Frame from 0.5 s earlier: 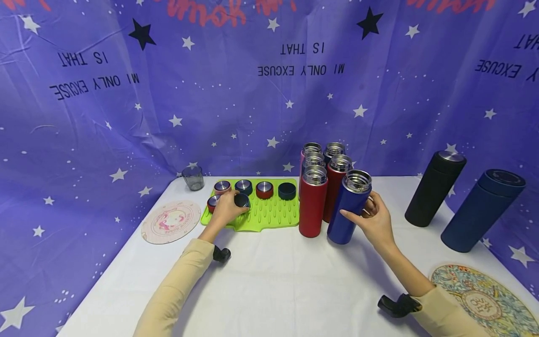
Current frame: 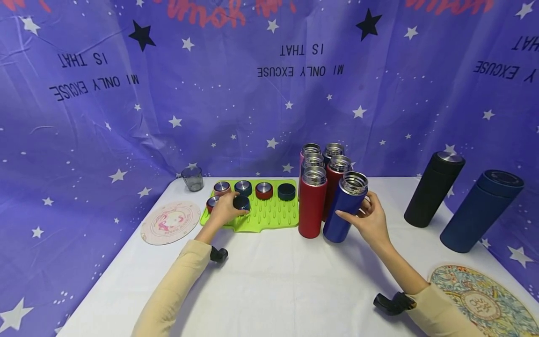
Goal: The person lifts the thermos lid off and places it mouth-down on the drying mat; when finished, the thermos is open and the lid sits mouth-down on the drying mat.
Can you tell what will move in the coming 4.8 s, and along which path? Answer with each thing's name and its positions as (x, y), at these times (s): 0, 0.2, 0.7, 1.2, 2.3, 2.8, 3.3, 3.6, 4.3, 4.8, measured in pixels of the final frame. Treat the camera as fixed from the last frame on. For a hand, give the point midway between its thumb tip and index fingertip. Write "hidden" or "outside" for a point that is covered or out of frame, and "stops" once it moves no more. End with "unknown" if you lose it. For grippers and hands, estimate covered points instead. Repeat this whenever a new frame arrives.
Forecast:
black thermos: (432, 192) (432, 192) (432, 192) (432, 192) (432, 192) (432, 192) (432, 191) (431, 191) (426, 192) (421, 198)
black thermos lid with steel top: (448, 161) (448, 161) (448, 161) (448, 161) (448, 161) (448, 161) (449, 161) (449, 161) (445, 160) (435, 156)
left hand: (242, 202) (238, 203) (233, 218) (232, 223) (231, 223) (232, 224) (232, 224) (232, 224) (233, 217) (244, 212)
right hand: (347, 202) (345, 202) (342, 201) (342, 201) (434, 184) (443, 178) (442, 176) (441, 176) (435, 175) (429, 180)

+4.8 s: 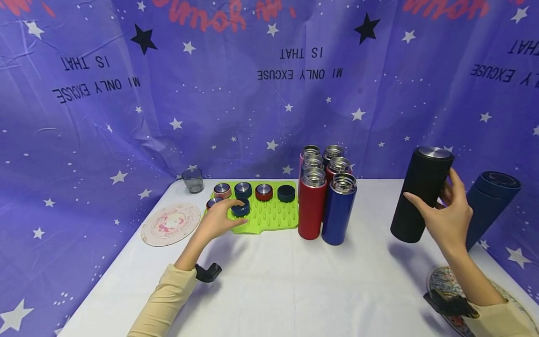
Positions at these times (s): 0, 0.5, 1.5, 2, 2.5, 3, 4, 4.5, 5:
black thermos: (419, 198) (392, 213) (322, 227) (318, 234) (318, 238) (322, 232) stops
black thermos lid with steel top: (433, 157) (397, 171) (297, 198) (284, 215) (284, 220) (284, 216) stops
left hand: (244, 213) (255, 209) (282, 203) (285, 218) (287, 224) (287, 220) (286, 218) (284, 221) (284, 216)
right hand: (428, 182) (397, 200) (313, 219) (301, 228) (302, 231) (310, 229) stops

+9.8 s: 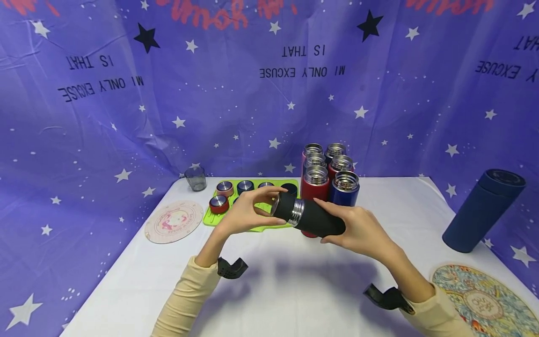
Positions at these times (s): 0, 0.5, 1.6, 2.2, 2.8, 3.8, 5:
black thermos: (330, 224) (348, 222) (398, 187) (384, 169) (368, 177) stops
black thermos lid with steel top: (283, 205) (271, 199) (268, 203) stops
left hand: (283, 208) (271, 200) (270, 202) (270, 203) (258, 208) (238, 225) (234, 227)
right hand: (317, 223) (340, 217) (397, 173) (386, 157) (371, 168) (391, 176) (510, 194)

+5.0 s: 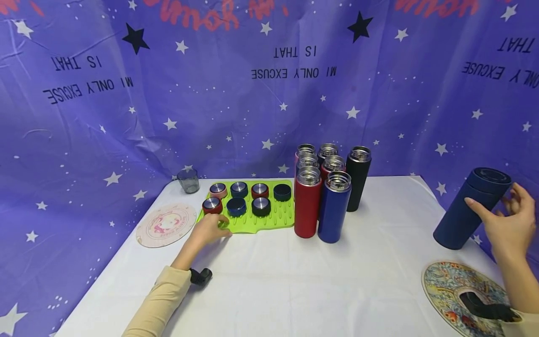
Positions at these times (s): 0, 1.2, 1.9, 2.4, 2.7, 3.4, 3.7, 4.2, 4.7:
matte navy thermos: (467, 212) (460, 211) (370, 233) (320, 231) (311, 238) (311, 235) stops
matte navy thermos lid: (489, 180) (483, 175) (371, 194) (300, 205) (281, 220) (281, 219) (281, 214) (282, 222) (284, 221)
left hand: (227, 229) (230, 221) (265, 208) (279, 209) (284, 222) (286, 222) (286, 217) (287, 225) (288, 224)
right hand: (496, 192) (473, 194) (369, 216) (310, 222) (296, 232) (295, 231) (295, 230) (297, 232) (299, 232)

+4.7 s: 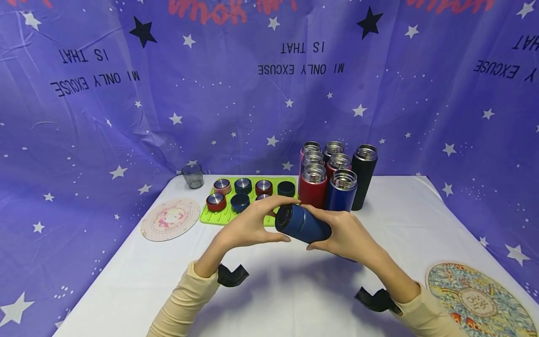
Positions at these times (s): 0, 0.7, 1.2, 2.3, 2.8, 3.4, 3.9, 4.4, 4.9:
matte navy thermos: (319, 232) (320, 232) (321, 232) (322, 229) (325, 235) (323, 230) (325, 224) (341, 225) (367, 220)
matte navy thermos lid: (289, 219) (289, 219) (287, 218) (287, 215) (289, 224) (287, 215) (277, 203) stops
left hand: (293, 222) (295, 223) (290, 221) (288, 214) (290, 226) (288, 217) (278, 205) stops
right hand: (304, 230) (304, 230) (303, 230) (305, 227) (308, 231) (306, 228) (311, 224) (332, 215) (367, 203)

